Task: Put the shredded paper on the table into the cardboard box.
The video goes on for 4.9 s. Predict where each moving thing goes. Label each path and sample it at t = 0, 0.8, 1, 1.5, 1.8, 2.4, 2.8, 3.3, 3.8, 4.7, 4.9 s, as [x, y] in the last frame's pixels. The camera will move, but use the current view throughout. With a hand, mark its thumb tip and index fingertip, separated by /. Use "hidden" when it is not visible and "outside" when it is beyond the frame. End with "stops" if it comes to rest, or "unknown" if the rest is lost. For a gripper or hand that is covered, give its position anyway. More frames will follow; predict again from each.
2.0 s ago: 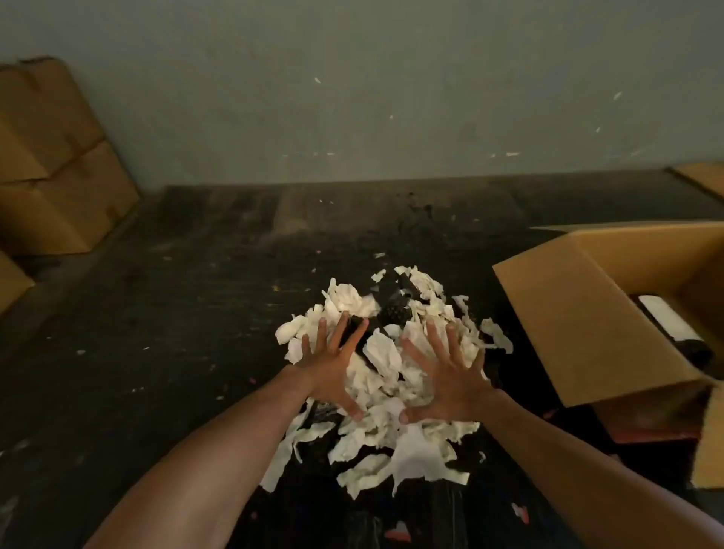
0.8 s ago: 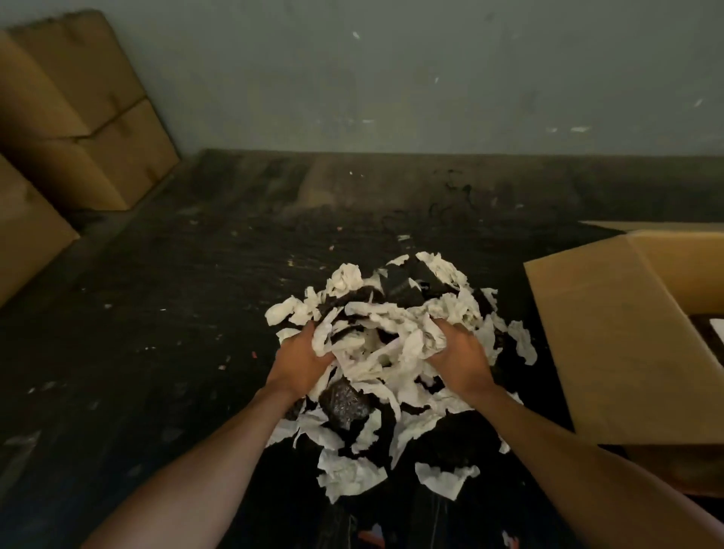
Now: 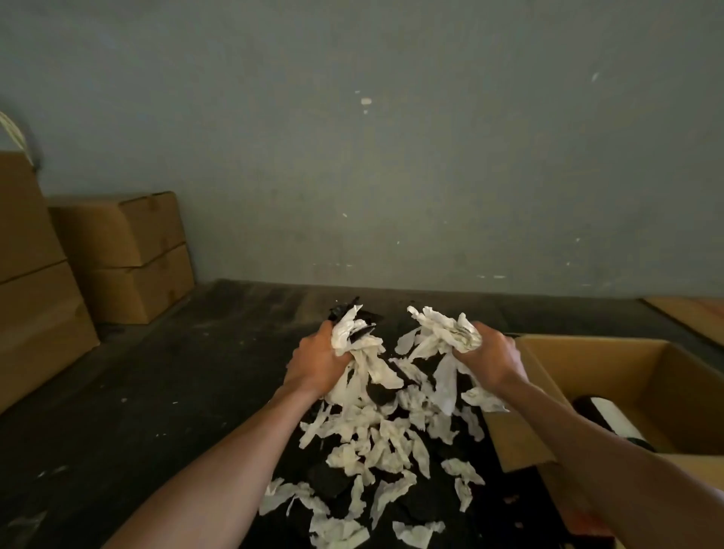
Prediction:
bunch of shredded paper: [416, 342] [643, 333] [651, 347] [652, 393] [653, 413] [634, 427] [622, 432] [630, 433] [639, 426] [632, 430] [639, 426]
left hand: [353, 351]/[337, 329] [613, 325]/[593, 315] [619, 348]/[607, 339] [616, 368]/[576, 354] [588, 387]/[592, 384] [615, 442]/[580, 413] [592, 426]/[578, 407] [579, 414]/[576, 416] [621, 458]/[591, 447] [601, 425]/[582, 412] [590, 400]/[579, 399]
right hand: [451, 348]/[460, 333] [661, 334]/[666, 327] [663, 351]/[663, 333] [647, 354]/[636, 345] [638, 376]/[644, 376] [636, 428]/[615, 419] [623, 430]/[601, 407] [640, 418]/[624, 414] [693, 464]/[656, 442] [651, 418]/[629, 403] [651, 394]/[643, 382]

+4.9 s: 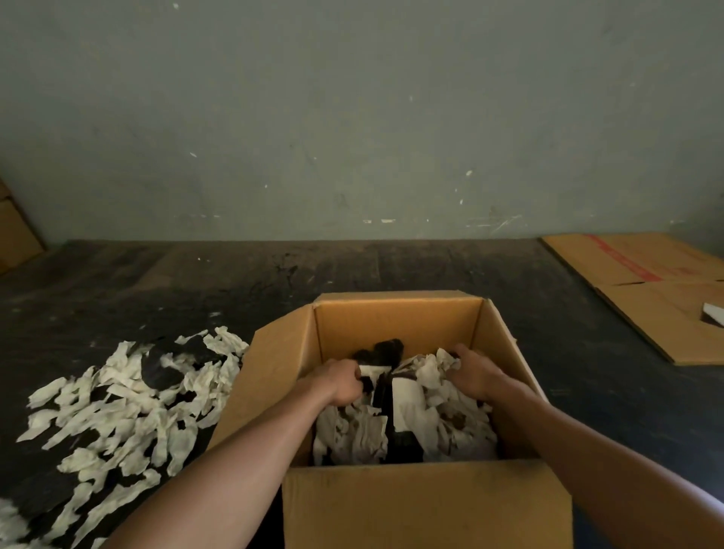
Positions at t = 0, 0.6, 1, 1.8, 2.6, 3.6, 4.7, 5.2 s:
bunch of shredded paper: [407, 410] [369, 416] stops
bunch of white and black shredded paper: hidden hidden hidden [89, 425] [152, 389] [99, 418] [66, 414] outside
left hand: [360, 382]/[361, 377] [262, 346]/[265, 311] [27, 475]/[27, 419] outside [101, 354]/[90, 344] [52, 496]/[100, 412] [19, 412]/[23, 421] outside
right hand: [440, 368]/[447, 351] [332, 342]/[347, 312] [107, 446]/[125, 392] [85, 546]/[144, 468] [232, 319]/[260, 328] [74, 490]/[108, 420] [93, 415]/[124, 393] [89, 364]/[107, 357]

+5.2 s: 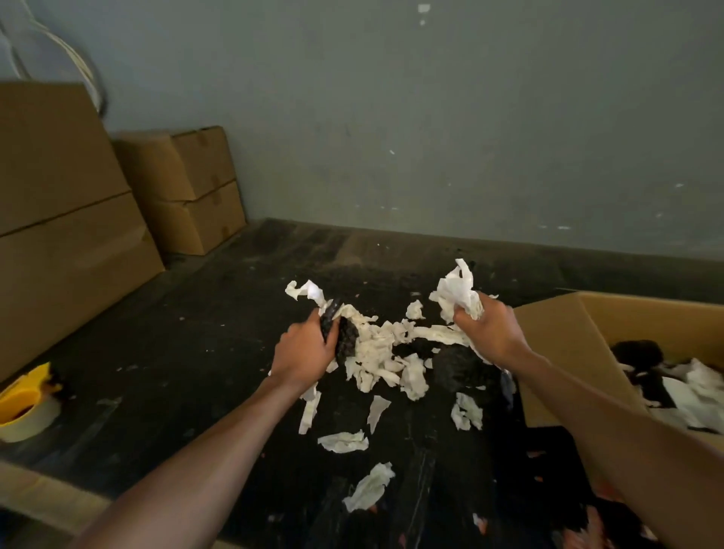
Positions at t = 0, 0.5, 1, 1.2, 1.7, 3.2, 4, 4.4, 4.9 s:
bunch of white and black shredded paper: [396, 323] [565, 310] [705, 319] [712, 362] [710, 389] [657, 409] [673, 407] [680, 404] [686, 401]
left hand: [340, 316]/[331, 323] [484, 284]/[463, 294] [688, 303]/[661, 306] outside/[676, 330] [678, 362]/[651, 364] [657, 372]/[624, 361] [683, 458]/[653, 456] [674, 429]/[655, 436] [701, 451]/[672, 449]
right hand: [457, 309]/[457, 306] [629, 295]/[629, 292] outside outside outside [697, 388]/[677, 379] outside outside/[698, 422] outside

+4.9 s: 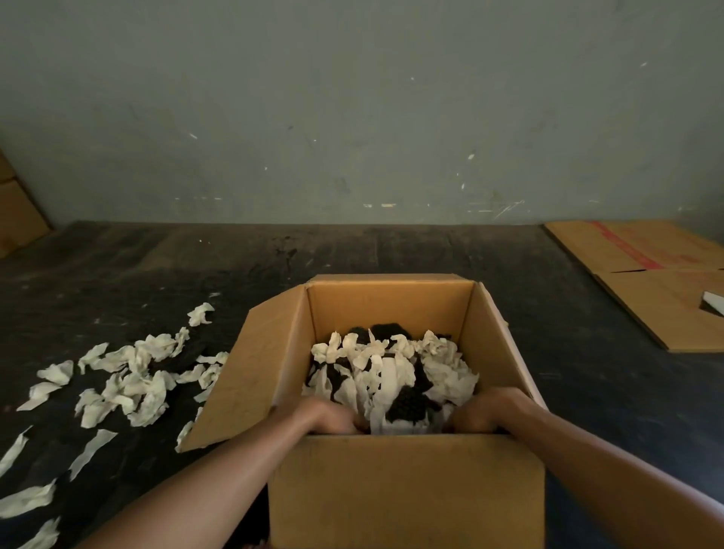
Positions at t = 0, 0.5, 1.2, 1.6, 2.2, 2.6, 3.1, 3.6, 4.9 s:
handful of shredded paper: hidden hidden hidden hidden [68, 391] [82, 382] [91, 366] [90, 371] [113, 421]
handful of shredded paper: hidden hidden [98, 409] [98, 409] [96, 387] [163, 388] [114, 380] [127, 378] [125, 412]
left hand: [369, 438]/[366, 435] [321, 313]/[314, 280] outside outside [53, 450]/[68, 403] [67, 383]/[49, 364] [85, 378]/[83, 355] [90, 378]/[86, 354] [106, 423]/[127, 394]
right hand: [446, 439]/[443, 434] [361, 332]/[366, 287] outside/[79, 476] outside/[175, 488] [120, 400]/[146, 369] [230, 349]/[257, 343] [169, 322]/[183, 322] [126, 327]/[141, 328] [135, 429]/[154, 416]

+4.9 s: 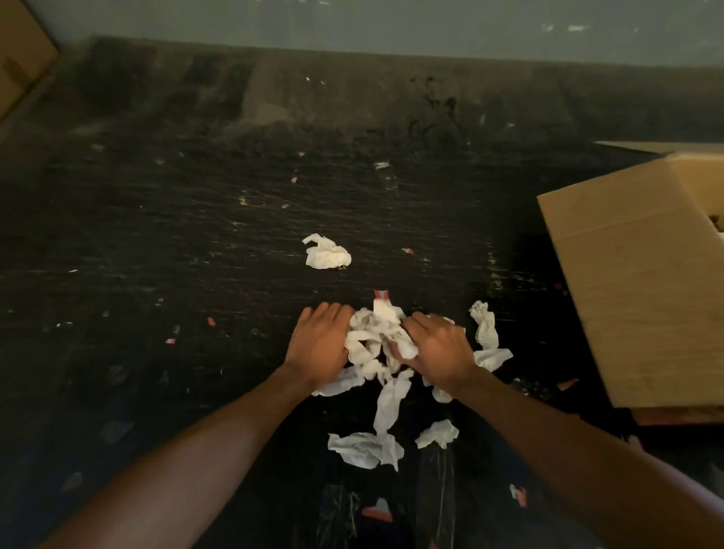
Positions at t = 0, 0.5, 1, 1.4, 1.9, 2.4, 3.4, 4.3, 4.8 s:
handful of shredded paper: [356, 337] [331, 258] [350, 218] [422, 270] outside outside [706, 260] [679, 272] [679, 272]
handful of shredded paper: [396, 334] [459, 234] [651, 152] outside outside outside outside stops
left hand: [345, 339]/[353, 305] [331, 281]/[323, 275] [353, 261]/[334, 252] [436, 342]/[407, 319] outside outside outside outside outside
right hand: [390, 347]/[405, 332] [433, 231]/[440, 258] [589, 141]/[584, 181] outside outside outside outside outside outside

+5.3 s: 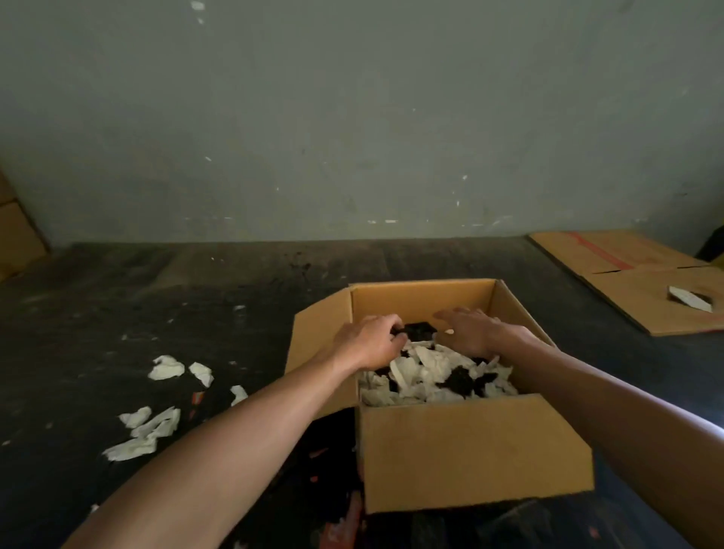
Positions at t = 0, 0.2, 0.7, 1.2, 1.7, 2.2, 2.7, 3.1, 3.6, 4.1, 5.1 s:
small handful of paper scraps: [145, 434] [145, 434] [145, 434] [145, 434] [153, 426] [146, 426] [143, 426] [167, 435] [176, 441] [222, 440] [167, 418]
small handful of paper scraps: [239, 395] [239, 395] [239, 395] [239, 395] [190, 390] [212, 398] [209, 419] [200, 447] [188, 477] [220, 423] [218, 417]
left hand: [407, 332]/[401, 326] [336, 339]/[330, 305] [145, 532]/[122, 458] outside/[119, 474] [160, 467]/[144, 403] [156, 459]/[143, 400] [123, 486]/[144, 395] [148, 487]/[185, 409] [174, 442]/[183, 437] [214, 451]/[232, 430] [161, 417]/[163, 417]
right hand: [432, 334]/[435, 313] [367, 340]/[378, 306] [181, 510]/[196, 441] [215, 487]/[259, 427] [189, 374]/[200, 359] [158, 381]/[157, 379] [182, 449]/[202, 399] [154, 515]/[189, 445] [175, 488]/[195, 487] [209, 419]/[220, 428] [211, 413]/[209, 423]

